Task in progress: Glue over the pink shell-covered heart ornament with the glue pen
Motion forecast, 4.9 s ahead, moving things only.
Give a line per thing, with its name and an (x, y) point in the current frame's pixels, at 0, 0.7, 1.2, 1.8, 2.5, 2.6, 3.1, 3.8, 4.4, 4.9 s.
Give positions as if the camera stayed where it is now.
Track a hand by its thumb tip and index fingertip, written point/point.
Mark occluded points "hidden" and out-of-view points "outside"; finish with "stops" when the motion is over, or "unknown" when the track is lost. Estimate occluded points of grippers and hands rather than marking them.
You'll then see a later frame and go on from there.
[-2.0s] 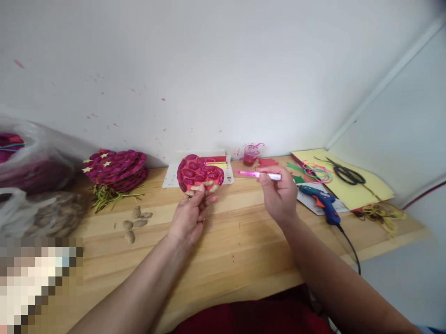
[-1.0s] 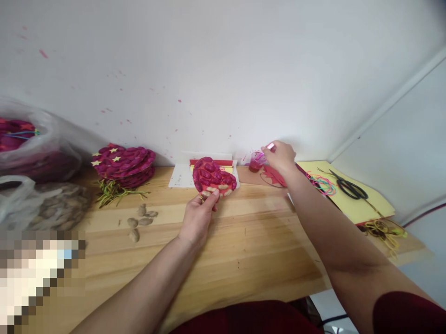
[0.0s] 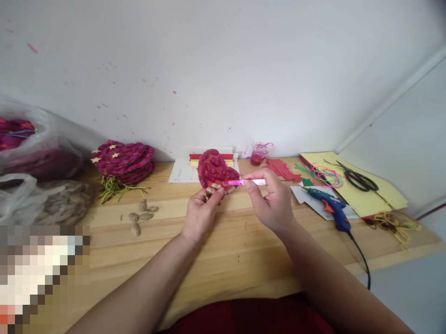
right hand: (248, 181)/(246, 181) (246, 184)/(245, 185) (245, 187)/(243, 188) (245, 187)/(243, 188) (246, 188)/(244, 188) (246, 188)/(245, 188) (245, 189)/(243, 188) (243, 190)/(240, 191) (245, 188)/(243, 188) (248, 184)/(246, 185)

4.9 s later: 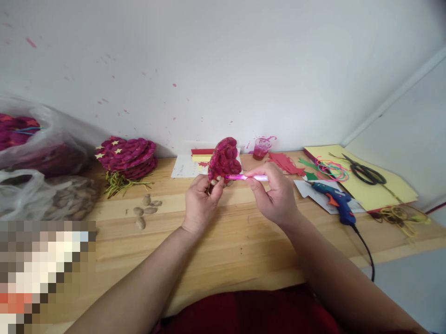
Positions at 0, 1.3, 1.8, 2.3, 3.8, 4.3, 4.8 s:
pink shell-covered heart ornament: (224, 161) (219, 157) (220, 157) (216, 158) (217, 157) (217, 157) (212, 158)
pink and white glue pen: (247, 177) (255, 171) (256, 170) (259, 168) (255, 171) stops
left hand: (223, 181)/(217, 193) (219, 177)/(216, 190) (220, 179)/(219, 187) (219, 178)/(214, 192) (220, 179)/(216, 190) (219, 178)/(215, 191) (217, 175)/(214, 184)
right hand: (250, 178)/(248, 179) (260, 168)/(257, 168) (262, 164)/(262, 168) (261, 166)/(261, 168) (258, 168)/(258, 170) (257, 172)/(256, 172) (259, 168)/(259, 169)

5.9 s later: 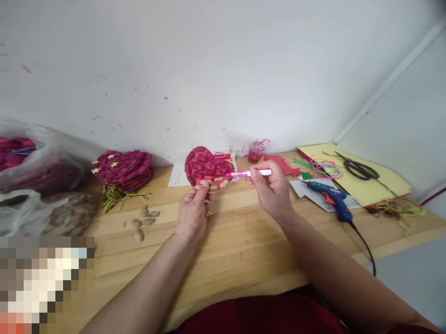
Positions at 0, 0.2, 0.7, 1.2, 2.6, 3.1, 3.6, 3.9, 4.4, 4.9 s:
pink shell-covered heart ornament: (206, 168) (206, 168) (208, 163) (215, 166) (217, 165) (205, 166) (203, 164) (205, 164) (204, 165) (206, 167)
pink and white glue pen: (249, 173) (248, 173) (248, 175) (245, 182) (246, 178) (246, 177) (250, 174) (250, 174) (247, 176) (252, 173)
left hand: (211, 180)/(206, 189) (211, 181)/(206, 191) (212, 182)/(208, 194) (217, 185)/(218, 188) (216, 184)/(216, 191) (208, 179)/(203, 191) stops
right hand: (252, 170)/(253, 172) (251, 170)/(252, 172) (251, 174)/(251, 174) (245, 183)/(243, 181) (249, 178)/(247, 178) (249, 176)/(248, 176) (253, 173)/(252, 172) stops

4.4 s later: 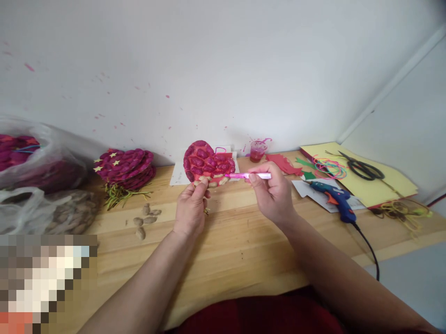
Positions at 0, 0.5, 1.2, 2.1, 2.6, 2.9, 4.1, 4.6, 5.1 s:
pink shell-covered heart ornament: (206, 164) (207, 167) (209, 168) (209, 167) (208, 167) (206, 168) (209, 171) (210, 174) (207, 172)
pink and white glue pen: (249, 175) (253, 173) (250, 175) (251, 173) (249, 174) (248, 177) (235, 187) (230, 196) (233, 192)
left hand: (209, 178)/(205, 186) (211, 178)/(206, 188) (212, 179)/(207, 188) (212, 179)/(207, 189) (212, 179)/(207, 190) (211, 179)/(207, 191) (212, 181)/(212, 195) (213, 184)/(215, 192) (210, 181)/(212, 190)
right hand: (253, 174)/(252, 174) (255, 171)/(254, 172) (254, 171)/(254, 173) (255, 168)/(256, 172) (253, 171)/(254, 174) (249, 178)/(249, 178) (238, 188)/(235, 187) (231, 198)/(228, 200) (233, 196)/(228, 196)

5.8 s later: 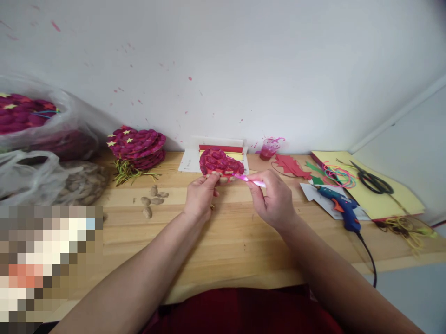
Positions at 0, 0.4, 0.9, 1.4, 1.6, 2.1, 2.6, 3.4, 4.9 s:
pink and white glue pen: (250, 180) (246, 182) (253, 177) (282, 141) (275, 143) (281, 139) (259, 182) (242, 191) (244, 188)
right hand: (248, 184)/(244, 181) (246, 186)/(242, 183) (255, 178)/(254, 176) (281, 137)/(283, 140) (273, 140)/(277, 144) (284, 135)/(285, 137) (257, 185)/(257, 181) (240, 195)/(236, 192) (244, 193)/(240, 191)

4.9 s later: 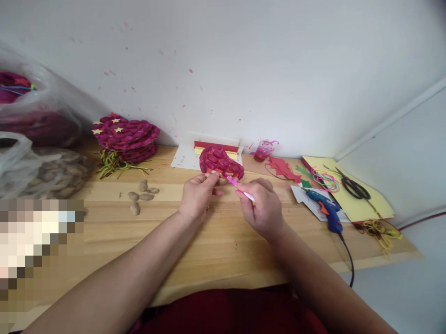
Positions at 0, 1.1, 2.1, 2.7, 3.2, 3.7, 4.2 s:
pink and white glue pen: (241, 188) (251, 178) (256, 178) stops
left hand: (223, 171)/(221, 178) (224, 172)/(220, 180) (224, 173)/(219, 188) (224, 173)/(219, 188) (223, 172)/(220, 185) stops
right hand: (241, 193)/(237, 190) (257, 177)/(256, 177) stops

